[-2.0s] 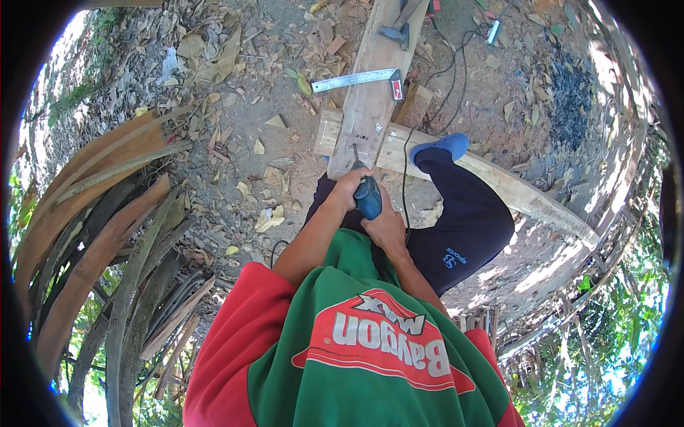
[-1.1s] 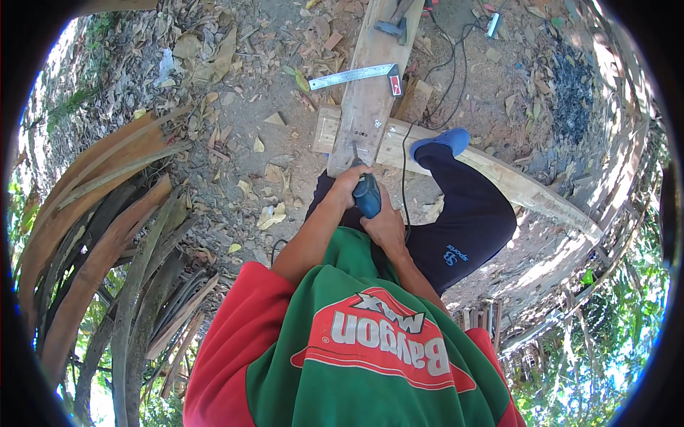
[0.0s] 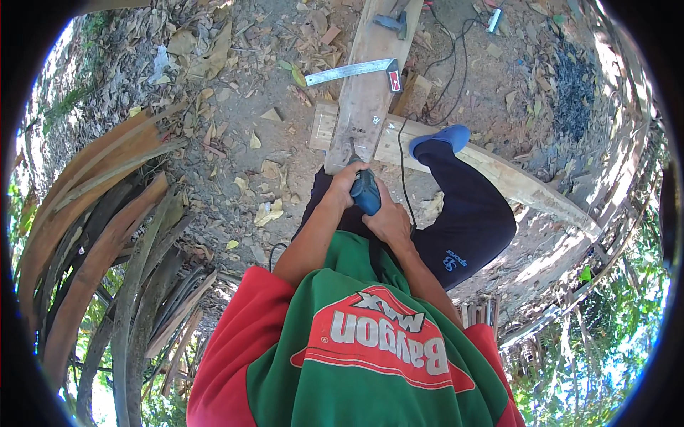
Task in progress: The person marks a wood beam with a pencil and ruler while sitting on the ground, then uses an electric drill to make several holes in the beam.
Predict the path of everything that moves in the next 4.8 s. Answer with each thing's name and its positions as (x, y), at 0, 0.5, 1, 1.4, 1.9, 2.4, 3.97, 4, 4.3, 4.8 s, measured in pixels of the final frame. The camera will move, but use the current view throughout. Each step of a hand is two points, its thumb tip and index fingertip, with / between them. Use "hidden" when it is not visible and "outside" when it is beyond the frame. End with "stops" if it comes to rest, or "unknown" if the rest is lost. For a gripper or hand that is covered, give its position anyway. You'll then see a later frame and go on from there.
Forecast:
blue electric drill: (364, 191) (362, 190) (363, 189) (364, 189) (363, 189) (361, 189) (378, 207) stops
left hand: (367, 164)/(367, 170) (366, 163)/(367, 170) (364, 163)/(365, 168) (364, 164)/(367, 169) (365, 162)/(369, 169) (361, 162)/(366, 169) (379, 182)/(377, 186) stops
right hand: (366, 219)/(381, 178) (364, 220)/(379, 179) (367, 218)/(379, 176) (371, 217)/(378, 176) (370, 217)/(377, 174) (369, 216)/(374, 174) (386, 241)/(395, 198) stops

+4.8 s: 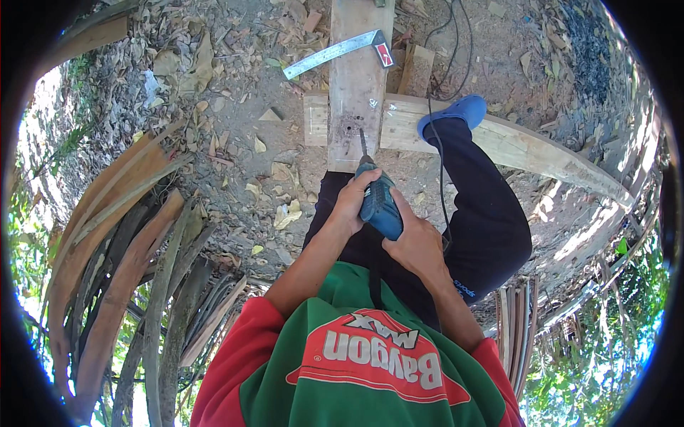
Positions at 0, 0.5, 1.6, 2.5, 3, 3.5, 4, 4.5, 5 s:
blue electric drill: (378, 203) (377, 201) (379, 194) (379, 193) (378, 191) (380, 190) (376, 189) (379, 186) (382, 188)
left hand: (377, 171)/(379, 176) (375, 167)/(379, 172) (375, 161)/(381, 167) stops
right hand: (390, 241)/(397, 189) (387, 237)/(396, 186) (388, 230)/(396, 180) (386, 228)/(397, 178) (388, 228)/(397, 177) (391, 225)/(397, 175) unknown

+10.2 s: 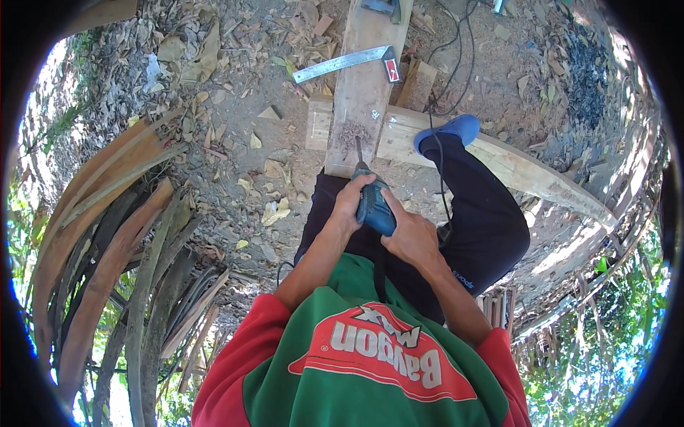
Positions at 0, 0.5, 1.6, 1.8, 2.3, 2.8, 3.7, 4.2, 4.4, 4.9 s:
right hand: (388, 240)/(387, 192) (386, 240)/(389, 193) (381, 242)/(385, 195) (381, 243)/(385, 195) (381, 242)/(385, 195) (379, 240)/(388, 191) (374, 232)/(379, 183) stops

